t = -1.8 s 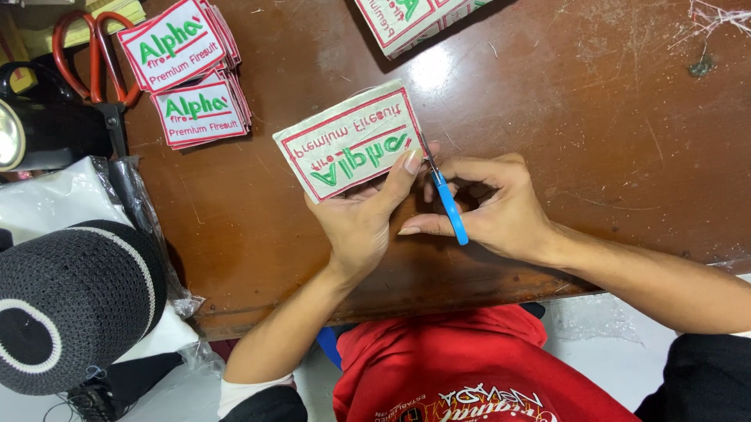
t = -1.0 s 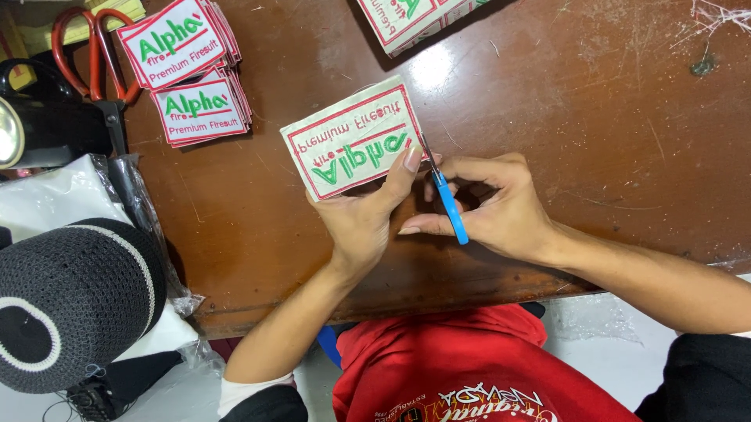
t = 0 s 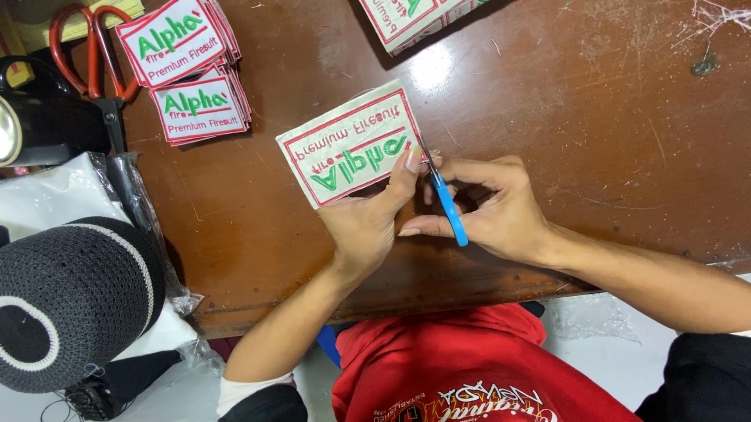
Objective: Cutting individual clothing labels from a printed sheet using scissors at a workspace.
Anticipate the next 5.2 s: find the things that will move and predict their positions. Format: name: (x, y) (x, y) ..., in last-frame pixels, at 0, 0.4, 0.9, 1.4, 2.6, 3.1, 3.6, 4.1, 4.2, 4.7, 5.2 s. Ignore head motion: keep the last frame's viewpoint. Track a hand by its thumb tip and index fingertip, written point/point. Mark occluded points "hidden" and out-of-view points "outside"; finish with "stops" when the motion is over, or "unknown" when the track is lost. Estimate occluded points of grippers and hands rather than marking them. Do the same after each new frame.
folded embroidered label strip: (350, 143) (353, 145) (353, 146) (352, 146) (352, 151) (353, 152) (358, 151) (355, 157) stops
left hand: (415, 153)/(410, 150) (417, 154)/(411, 148) (418, 153)/(410, 147) (424, 150)/(403, 140) (426, 156)/(405, 135) (426, 158)/(404, 138) (421, 156)/(392, 132) (423, 156)/(400, 136) (424, 156)/(401, 137) stops
right hand: (408, 232)/(430, 205) (410, 238)/(425, 201) (408, 230)/(428, 202) (405, 223)/(430, 203) (405, 223)/(430, 203) (404, 224)/(428, 204) (407, 220)/(433, 204) (405, 226)/(431, 208) (404, 224)/(430, 205) (404, 224)/(430, 205) (406, 217)/(432, 204)

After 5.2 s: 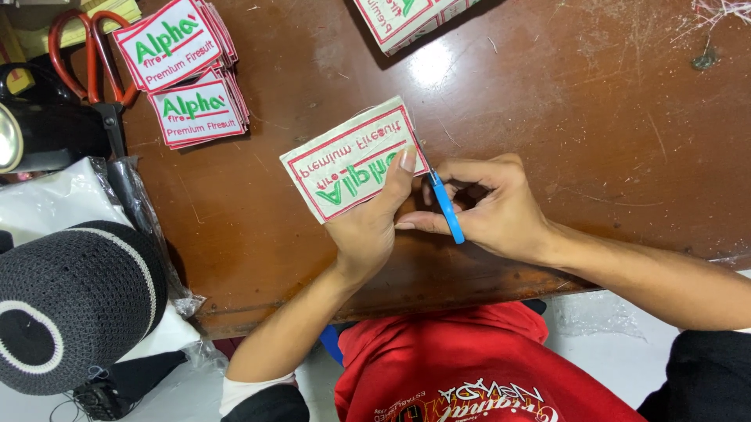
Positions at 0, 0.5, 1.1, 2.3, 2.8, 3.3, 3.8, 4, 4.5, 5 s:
right hand: (403, 218)/(428, 204) (405, 212)/(430, 203) (404, 211)/(429, 201) (408, 211)/(430, 201) (406, 212)/(429, 200) (406, 212)/(429, 200) (412, 204)/(435, 194) (408, 210)/(432, 196) stops

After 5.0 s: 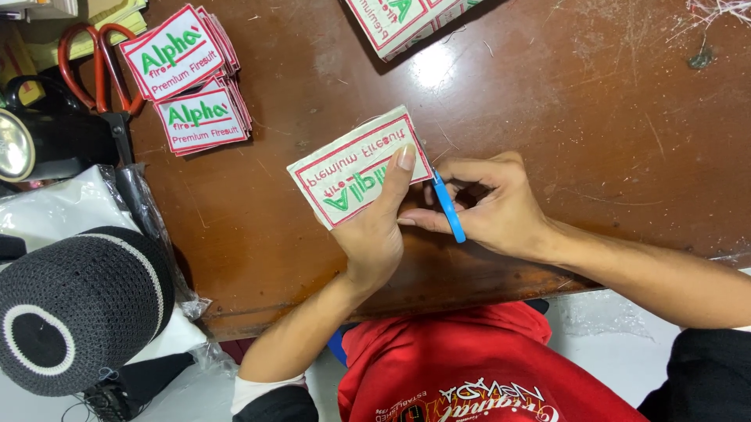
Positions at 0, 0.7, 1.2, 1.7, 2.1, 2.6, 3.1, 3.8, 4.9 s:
folded embroidered label strip: (359, 166) (361, 167) (361, 168) (356, 163) (357, 164) (362, 160) (397, 153) (354, 170) (373, 202)
blue-handled scissors: (439, 185) (441, 183) (440, 182) (437, 186) (438, 183) (492, 125) (515, 122) (446, 166) (444, 203)
left hand: (421, 154)/(390, 140) (427, 154)/(394, 141) (409, 151)/(397, 149) (415, 153)/(394, 143) (416, 152)/(395, 144) (411, 148)/(401, 134) (332, 161)/(387, 95) (381, 150)/(373, 151) (396, 179)/(395, 175)
right hand: (404, 214)/(428, 204) (406, 212)/(431, 203) (405, 210)/(430, 203) (403, 217)/(430, 207) (405, 211)/(431, 209) (438, 161)/(458, 149) (451, 154)/(475, 133) (423, 221)/(435, 192) (427, 246)/(441, 227)

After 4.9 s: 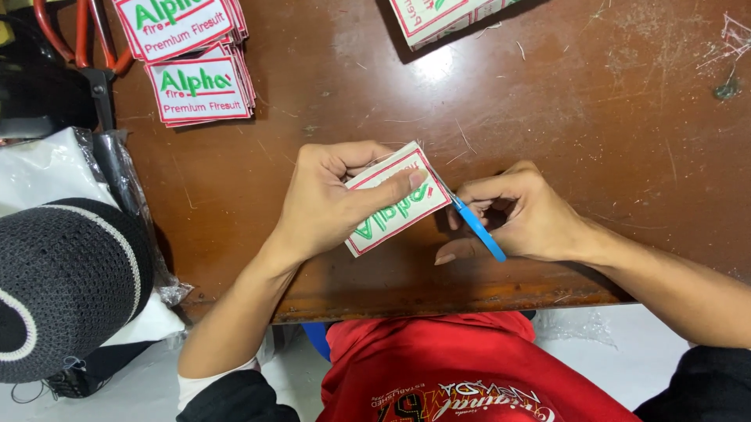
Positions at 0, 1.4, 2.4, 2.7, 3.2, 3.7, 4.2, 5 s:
right hand: (439, 250)/(455, 232) (437, 247)/(473, 238) stops

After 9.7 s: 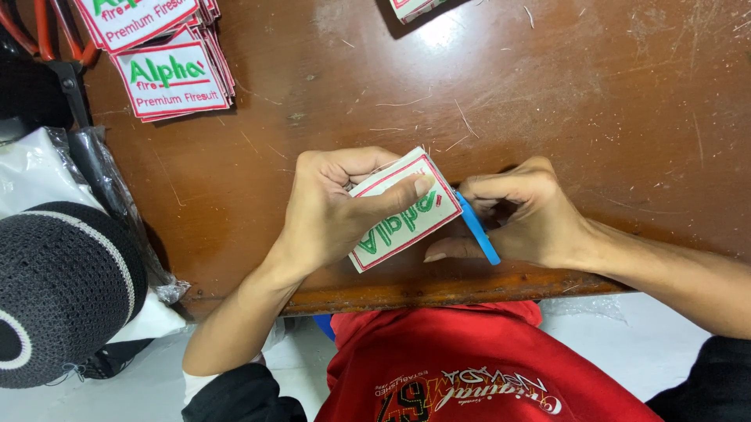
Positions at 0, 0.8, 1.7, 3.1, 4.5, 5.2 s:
folded embroidered label strip: (399, 209) (402, 211) (405, 210) (407, 218) (422, 211) (367, 145)
blue-handled scissors: (465, 207) (466, 206) (467, 205) (466, 205) (494, 158) (494, 157)
left hand: (427, 184)/(425, 179) (432, 187)/(430, 182) (436, 188)/(434, 181) (431, 178)/(439, 177) (445, 192)/(449, 168) (425, 157)/(424, 140)
right hand: (427, 241)/(473, 235) (424, 246)/(480, 236) (427, 237)/(484, 234) (429, 243)/(481, 233) (459, 197)/(464, 191) (451, 205)/(464, 192)

